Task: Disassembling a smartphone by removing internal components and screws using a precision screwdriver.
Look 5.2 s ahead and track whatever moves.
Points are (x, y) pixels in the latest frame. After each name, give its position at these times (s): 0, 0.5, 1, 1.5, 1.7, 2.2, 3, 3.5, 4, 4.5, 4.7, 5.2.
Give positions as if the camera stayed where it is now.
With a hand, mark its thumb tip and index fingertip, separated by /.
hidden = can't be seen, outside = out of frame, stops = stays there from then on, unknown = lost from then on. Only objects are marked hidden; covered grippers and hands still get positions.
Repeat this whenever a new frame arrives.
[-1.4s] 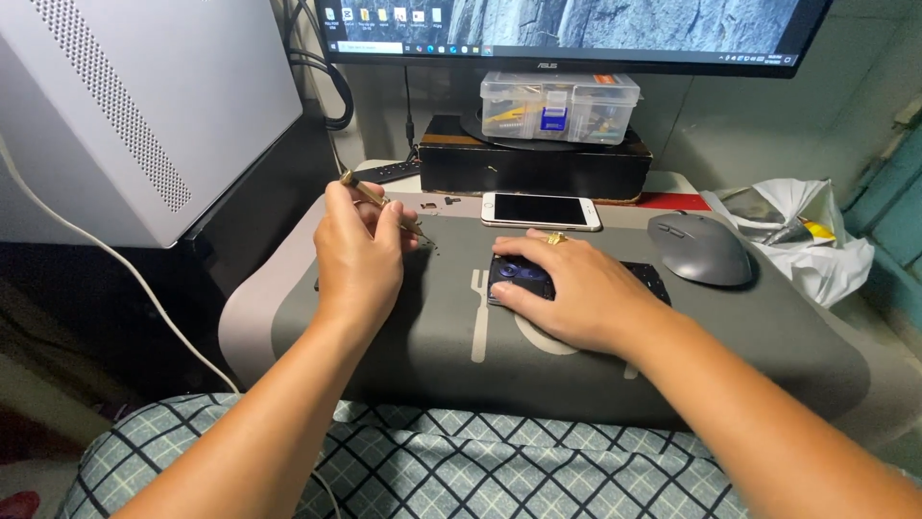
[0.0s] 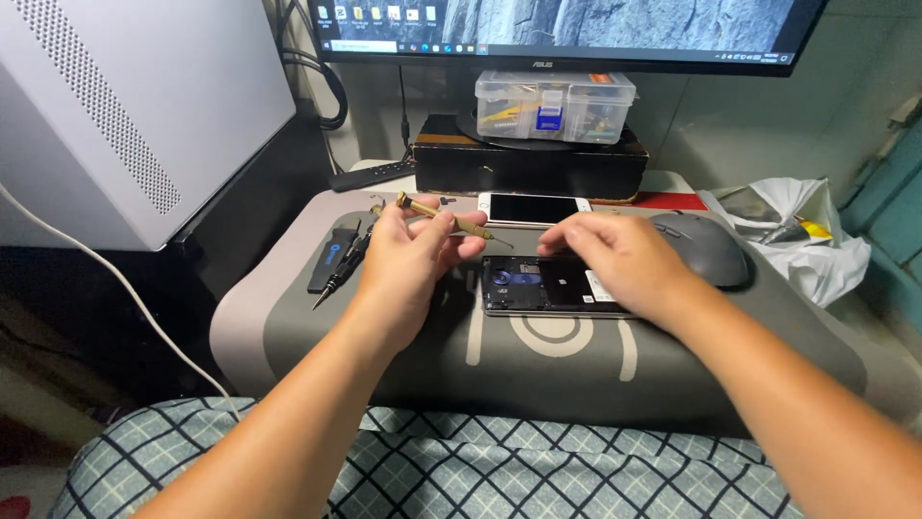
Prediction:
gold precision screwdriver: (449, 219) (452, 224) (455, 226) (455, 225) (441, 213) (449, 199) (478, 202) (478, 201) (477, 202) (477, 202) (475, 199) (374, 209)
left hand: (446, 214)/(437, 204) (448, 216)/(440, 205) (450, 218)/(442, 205) (451, 218)/(442, 208) (432, 199)/(419, 184) (458, 196)/(426, 150) (483, 202)/(478, 146) (485, 213)/(479, 149) (486, 214)/(478, 149) (484, 213)/(478, 150) (478, 211)/(474, 144) (378, 208)/(329, 153)
right hand: (567, 232)/(540, 240) (505, 266)/(506, 248) (515, 258)/(511, 255) (517, 258)/(510, 255) (507, 261)/(505, 247) (503, 265)/(497, 261) (503, 264)/(498, 261) (504, 266)/(499, 261) (505, 264)/(500, 261) (503, 265)/(499, 260) (494, 271)/(496, 262) (470, 301)/(484, 259)

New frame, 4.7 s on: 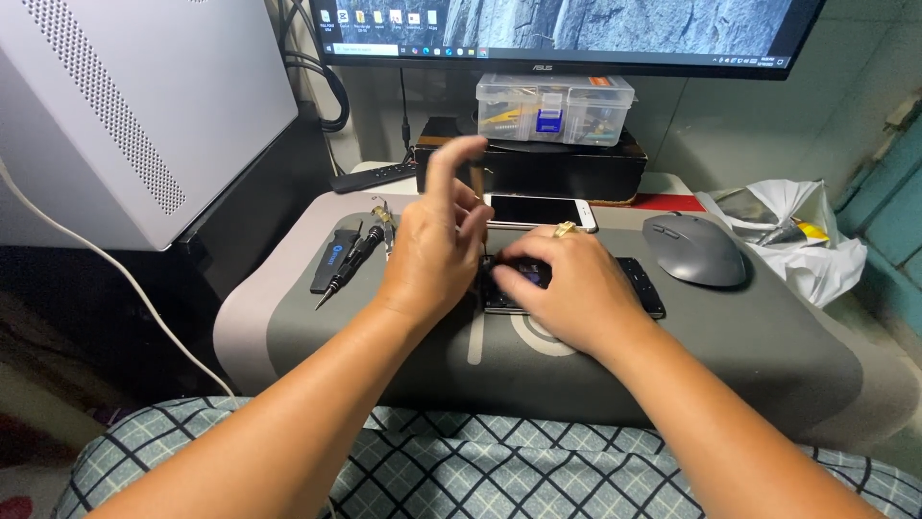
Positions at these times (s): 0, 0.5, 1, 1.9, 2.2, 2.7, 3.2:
gold precision screwdriver: (480, 199) (379, 209) (389, 218) (451, 235) (452, 235) (451, 234) (435, 226)
left hand: (482, 212)/(479, 145) (383, 207)/(335, 153) (385, 216)/(355, 165) (446, 225)/(414, 185) (448, 227)/(415, 186) (448, 226)/(418, 184) (439, 222)/(404, 171)
right hand: (498, 271)/(500, 262) (474, 300)/(488, 258) (490, 278)/(489, 257) (501, 277)/(502, 270) stops

